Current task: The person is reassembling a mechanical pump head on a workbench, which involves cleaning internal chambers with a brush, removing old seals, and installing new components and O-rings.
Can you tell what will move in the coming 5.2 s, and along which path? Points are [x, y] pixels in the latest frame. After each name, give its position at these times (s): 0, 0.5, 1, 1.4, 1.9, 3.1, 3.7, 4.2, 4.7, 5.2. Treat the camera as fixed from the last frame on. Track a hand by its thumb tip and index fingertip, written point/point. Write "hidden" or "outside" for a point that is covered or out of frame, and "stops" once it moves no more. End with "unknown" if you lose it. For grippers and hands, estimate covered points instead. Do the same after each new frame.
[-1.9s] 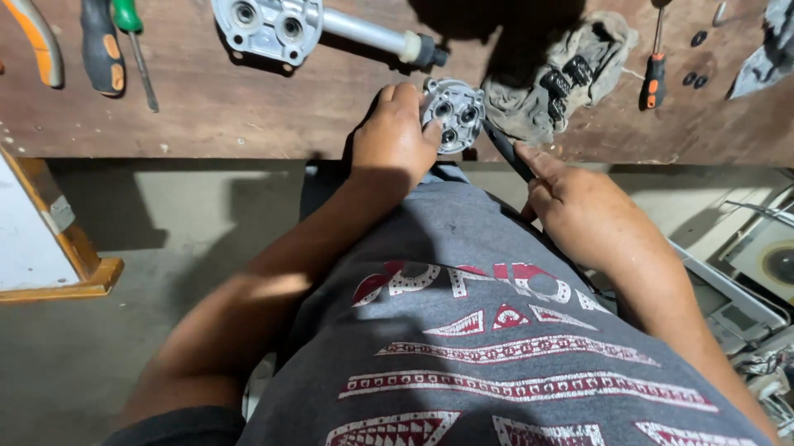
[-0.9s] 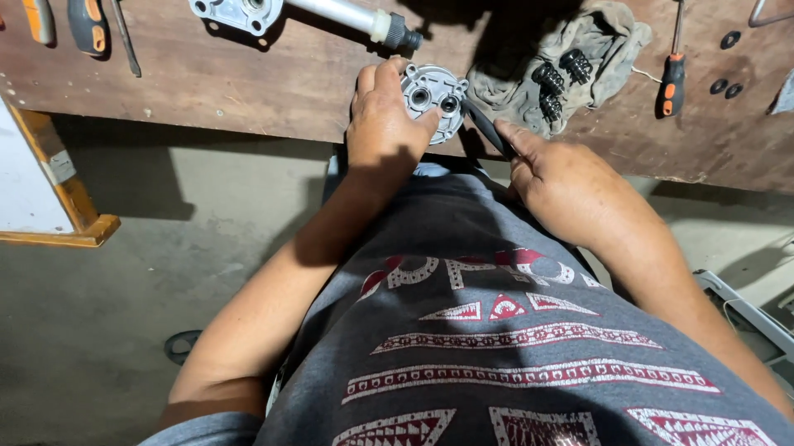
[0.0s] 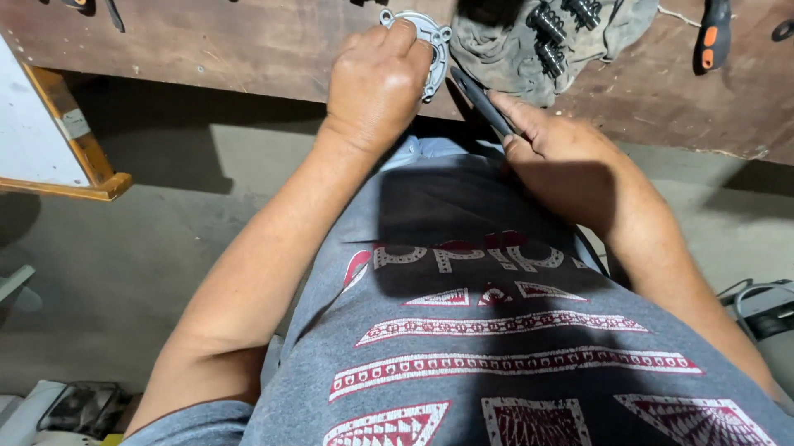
paintbrush with dark handle: [509, 134] [510, 139] [506, 139] [510, 117] [497, 78] [476, 73] [485, 65] stops
small black rubber seal: [428, 54] [428, 54] [434, 67] [438, 78] [452, 104] [443, 101] [433, 67] [432, 64] [432, 59] [432, 54]
left hand: [410, 55]/[414, 64] [415, 76]/[414, 65] [418, 66]/[415, 68] [431, 69]/[437, 71] [447, 91]/[448, 102] [448, 109]/[452, 85] [437, 77]/[433, 51] [437, 76]/[430, 49] [428, 67]/[428, 38] [416, 83]/[429, 53]
right hand: [508, 143]/[492, 87] [509, 149]/[482, 94] [509, 153]/[487, 95] [497, 135]/[484, 103] [460, 97]/[468, 62] [448, 99]/[452, 74] [455, 87]/[461, 65] [459, 87]/[463, 67] [463, 90]/[464, 71] [466, 91]/[467, 75]

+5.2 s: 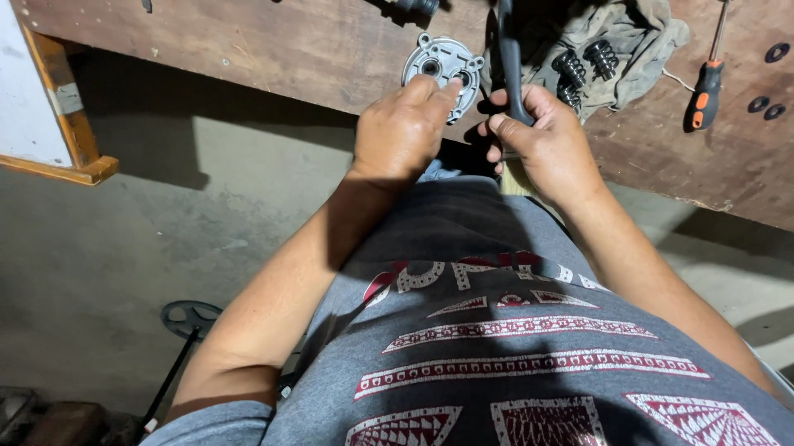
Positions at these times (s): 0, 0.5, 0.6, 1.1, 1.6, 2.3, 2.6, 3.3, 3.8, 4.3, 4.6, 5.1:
paintbrush with dark handle: [515, 102] [510, 105] [512, 105] [511, 110] [509, 116] [501, 160] [491, 162] [476, 151] [473, 148] [469, 145] [470, 147] [471, 160]
left hand: [440, 105]/[458, 79] [437, 114]/[467, 76] [442, 117]/[466, 82] [423, 126]/[429, 109] [422, 133]/[430, 108] [405, 123]/[429, 99] [420, 115]/[438, 100] [431, 104]/[421, 111] [427, 104]/[423, 108] [416, 102]/[416, 114] [418, 110]/[420, 116] [431, 95]/[420, 107]
right hand: [492, 119]/[494, 104] [490, 122]/[491, 109] [491, 123]/[492, 109] [488, 126]/[488, 112] [489, 132]/[489, 118] [503, 170]/[485, 120] [491, 174]/[471, 125] [480, 175]/[465, 124] [467, 169]/[462, 118] [464, 168]/[460, 114] [467, 168]/[462, 115] [465, 179]/[462, 131]

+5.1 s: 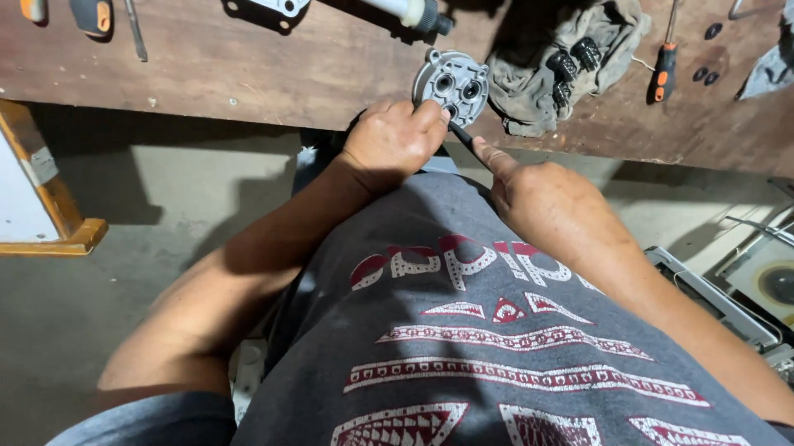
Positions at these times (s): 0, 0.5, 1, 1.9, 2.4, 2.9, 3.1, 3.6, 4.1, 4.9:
left hand: [445, 113]/[433, 124] [438, 118]/[433, 131] [442, 134]/[440, 141] [446, 130]/[443, 137] [445, 129]/[438, 143] [443, 126]/[437, 141] [442, 125]/[437, 140] [445, 119]/[432, 137] [449, 120]/[434, 134] [447, 120]/[436, 132]
right hand: [495, 188]/[478, 142] [491, 181]/[473, 153] [504, 193]/[489, 158] [499, 171]/[478, 138] [496, 165]/[478, 139] [493, 162]/[477, 141] [490, 163]/[476, 141] [492, 171]/[476, 143] [490, 172]/[474, 142] [485, 167]/[469, 139]

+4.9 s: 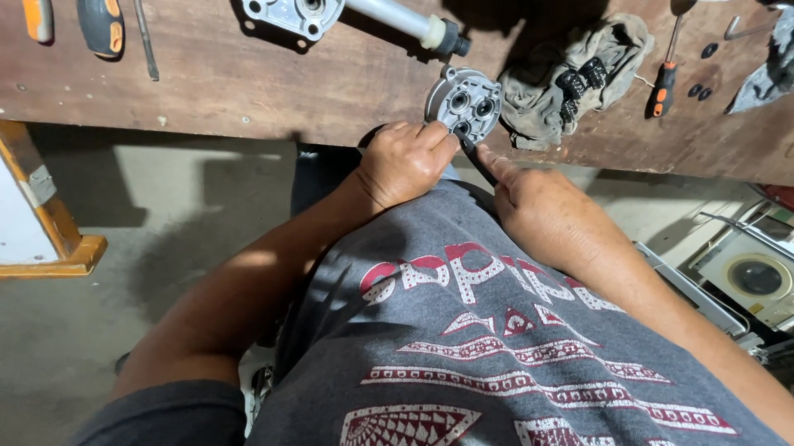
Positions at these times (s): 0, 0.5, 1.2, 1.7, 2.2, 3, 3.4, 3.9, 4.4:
left hand: [458, 137]/[446, 147] [451, 138]/[445, 147] [447, 133]/[443, 147] [447, 129]/[442, 150] [441, 130]/[440, 153] [460, 140]/[458, 144] [466, 138]/[459, 147] [462, 137]/[455, 151] [449, 144]/[453, 155]
right hand: [497, 186]/[479, 155] [495, 190]/[479, 159] [492, 193]/[471, 157] [491, 190]/[473, 153] [485, 186]/[466, 150] [502, 204]/[486, 162] [505, 205]/[490, 165] stops

